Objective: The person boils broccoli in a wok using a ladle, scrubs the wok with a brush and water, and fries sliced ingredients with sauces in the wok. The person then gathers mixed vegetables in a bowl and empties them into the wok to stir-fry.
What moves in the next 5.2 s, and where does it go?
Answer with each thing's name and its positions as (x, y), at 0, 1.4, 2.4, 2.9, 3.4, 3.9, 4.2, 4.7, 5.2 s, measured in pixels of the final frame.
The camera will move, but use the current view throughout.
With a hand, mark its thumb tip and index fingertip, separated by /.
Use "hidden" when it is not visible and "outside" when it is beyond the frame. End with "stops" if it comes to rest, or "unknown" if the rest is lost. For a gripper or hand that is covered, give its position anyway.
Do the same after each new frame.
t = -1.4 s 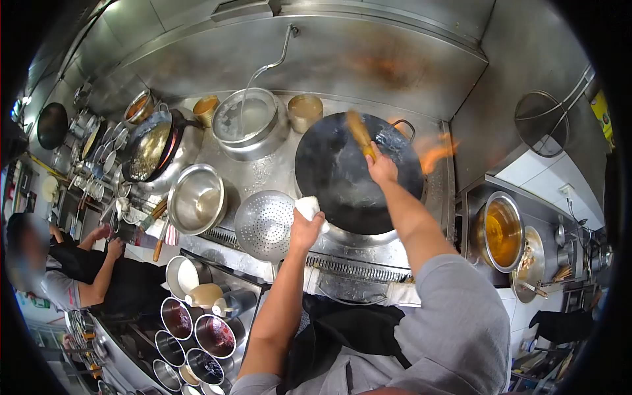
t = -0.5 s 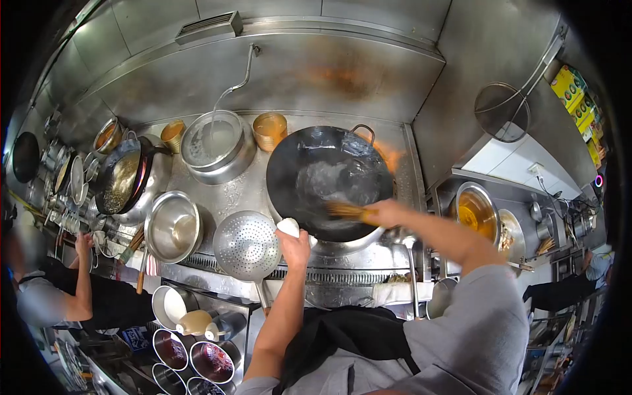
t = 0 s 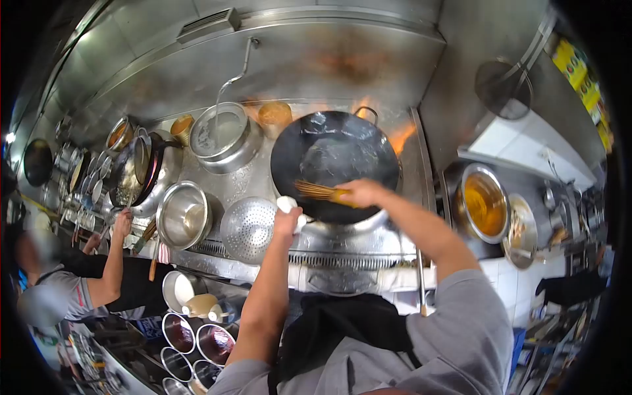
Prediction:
black wok: (335, 166) (368, 170) (339, 167) stops
bamboo wok brush: (326, 193) (410, 193) (404, 266) (394, 273) stops
small folded white cloth: (287, 205) (328, 208) (312, 237) (275, 275) (292, 277) stops
left hand: (300, 210)/(298, 208) (345, 221)/(324, 210) (316, 236)/(318, 233) (292, 286)/(279, 276) outside outside outside outside outside
right hand: (342, 199)/(337, 187) (415, 202)/(414, 194) (406, 279)/(411, 267) (389, 318)/(381, 309) (302, 348)/(306, 355) (354, 326)/(352, 314) (367, 311)/(366, 295) (430, 302)/(440, 287) (427, 296)/(441, 277)

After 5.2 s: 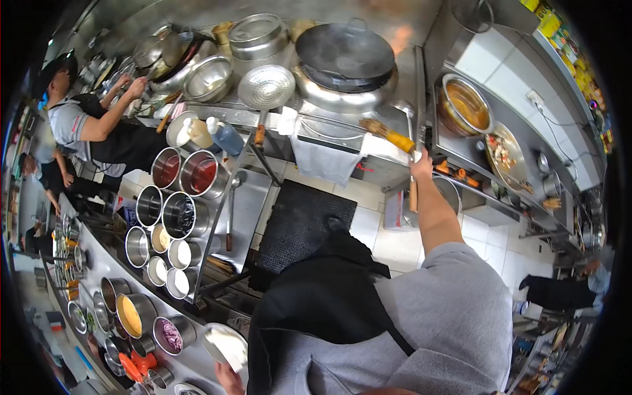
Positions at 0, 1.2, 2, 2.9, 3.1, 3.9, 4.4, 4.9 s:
long steel ladle: (411, 148) (409, 147) (290, 23) (300, 9) (330, 12) (388, 83) (397, 81) (344, 30)
shallow steel bowl: (226, 347) (252, 125) (262, 93) (234, 149) (235, 152) (271, 83) (323, 4) (279, 46)
white sliced strips: (228, 348) (264, 147) (262, 118) (237, 168) (239, 173) (275, 119) (328, 61) (345, 60)
left hand: (225, 362)/(222, 353) (243, 160)/(246, 159) (250, 123)/(251, 122) (230, 172)/(231, 170) (227, 179)/(227, 178) (259, 110)/(260, 109) (313, 36)/(310, 34) (276, 62)/(273, 63)
right hand: (410, 163)/(424, 148) (401, 183)/(414, 173) (295, 25)/(297, 25) (300, 1)/(303, 4) (328, 5)/(331, 7) (400, 121)/(400, 96) (412, 118)/(412, 96) (364, 48)/(361, 34)

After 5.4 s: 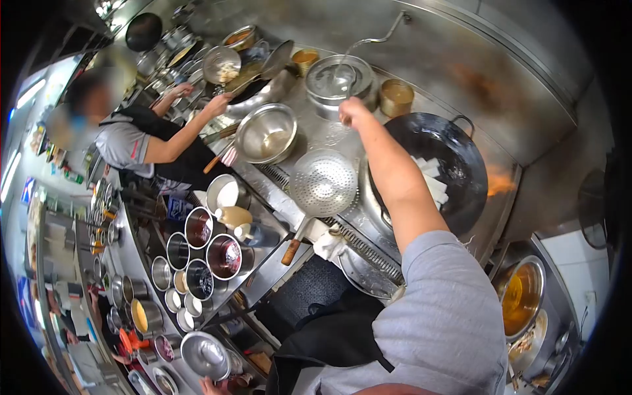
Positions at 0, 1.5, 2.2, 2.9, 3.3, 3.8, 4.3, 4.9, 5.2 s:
long steel ladle: (348, 91) (467, 283) (439, 315) (438, 325) (432, 338) (457, 334) (453, 312) (433, 305) (422, 304)
shallow steel bowl: (205, 355) outside outside hidden hidden hidden hidden hidden hidden
dark sauce bottle: (233, 216) (233, 216) (235, 213) (185, 150) (345, 168) (384, 162) (322, 172) (226, 202) (241, 215)
left hand: (215, 378)/(208, 372) (254, 298)/(249, 287) (240, 230)/(220, 211) (195, 187)/(177, 147) (335, 190)/(357, 161) (388, 175)/(405, 156) (325, 203)/(313, 161) (232, 217)/(211, 200) (235, 229)/(222, 213)
right hand: (343, 107)/(344, 98) (426, 325)/(434, 318) (396, 346)/(403, 341) (389, 351)/(397, 346) (389, 359)/(397, 353) (409, 360)/(416, 354) (414, 345)/(420, 340) (407, 335)/(418, 331) (378, 340)/(384, 330)

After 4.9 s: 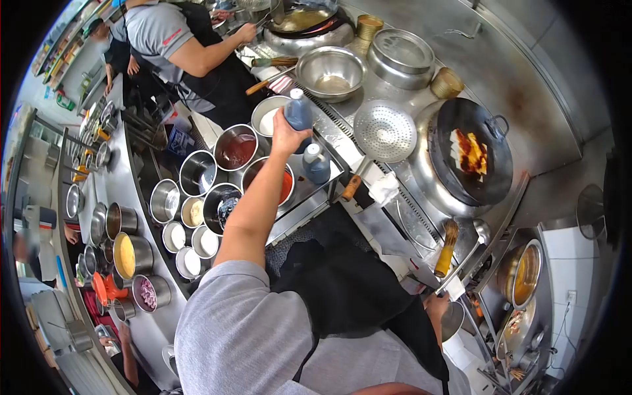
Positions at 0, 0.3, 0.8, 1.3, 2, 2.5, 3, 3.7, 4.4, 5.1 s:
dark sauce bottle: (297, 118) (300, 139) stops
white hand towel: (387, 233) (387, 233) (376, 241) (357, 267) hidden hidden hidden hidden hidden hidden
steel bowl of mushrooms: (159, 358) (159, 358) (159, 358) (159, 358) (159, 358) (176, 389) (191, 376) (192, 334) (205, 346) (188, 367)
left hand: (311, 132)/(286, 109) (297, 151)/(285, 131) (349, 238)/(349, 229) (341, 305)/(345, 295) outside/(210, 394) (187, 390)/(187, 387) (200, 388)/(198, 383) (199, 349)/(199, 345) (211, 362)/(212, 360) (193, 384)/(193, 381)
right hand: (435, 294)/(444, 292) (410, 297)/(413, 288) (369, 269)/(364, 271) (367, 239)/(361, 240) (271, 343)/(264, 337) (175, 369)/(179, 366) (188, 361)/(195, 364) (190, 314)/(195, 318) (197, 330)/(203, 333) (200, 335)/(204, 336)

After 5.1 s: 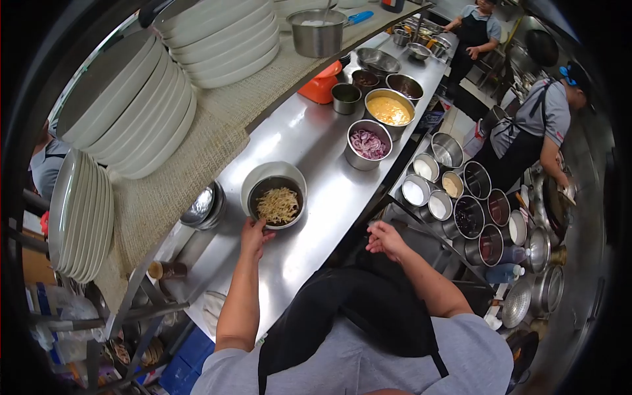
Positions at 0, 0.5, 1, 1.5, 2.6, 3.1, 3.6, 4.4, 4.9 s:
steel bowl of mushrooms: (275, 202) (274, 202) (274, 202) (308, 208) (317, 206) stops
small steel cup of greens: (346, 98) (346, 98) (347, 92) (340, 100) (342, 113) stops
bunch of green vegetable strips: hidden hidden hidden hidden hidden hidden (337, 104) (313, 146) (315, 204)
left hand: (264, 219)/(264, 217) (252, 222)/(250, 223) (275, 223)/(261, 220) (306, 231)/(292, 231) (341, 114)/(338, 115) (340, 110)/(340, 106) (343, 104)/(340, 97) (320, 137)/(314, 132) (319, 199)/(307, 191)
right hand: (372, 228)/(369, 232) (376, 199)/(372, 203) (351, 93)/(349, 92) (337, 108)/(337, 105) (475, 206)/(472, 202) (473, 188)/(469, 183) (472, 197)/(468, 189) (454, 187)/(449, 179) (431, 179)/(423, 172)

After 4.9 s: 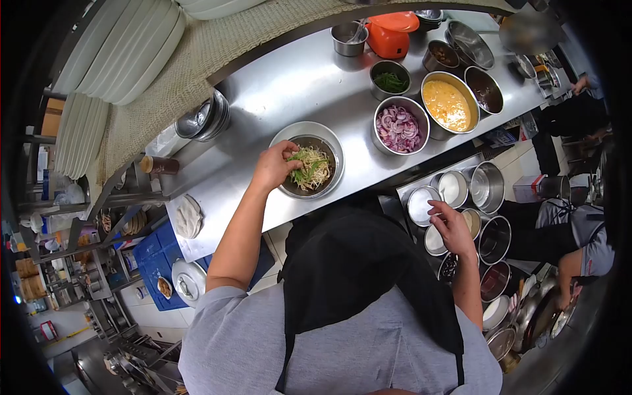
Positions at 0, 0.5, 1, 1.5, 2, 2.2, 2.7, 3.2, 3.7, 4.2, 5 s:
white hand towel: hidden hidden (372, 349) (372, 349) (369, 356) (362, 357) (361, 367) (352, 369) (348, 377) stops
left hand: (300, 166)/(295, 151) (287, 160)/(293, 148) (294, 174)/(301, 166) (395, 300)/(404, 299) (372, 378)/(374, 375) (360, 393)/(358, 382) (353, 384)/(358, 382) (345, 380)/(347, 381) (310, 321)/(314, 318) (304, 333)/(311, 334) (317, 331)/(321, 331)
right hand: (434, 218)/(432, 203) (385, 268)/(389, 253) (351, 335)/(356, 329) (337, 355)/(334, 350) (356, 378)/(354, 373) (357, 386)/(358, 383) (352, 386)/(354, 382) (325, 384)/(333, 383) outside unknown

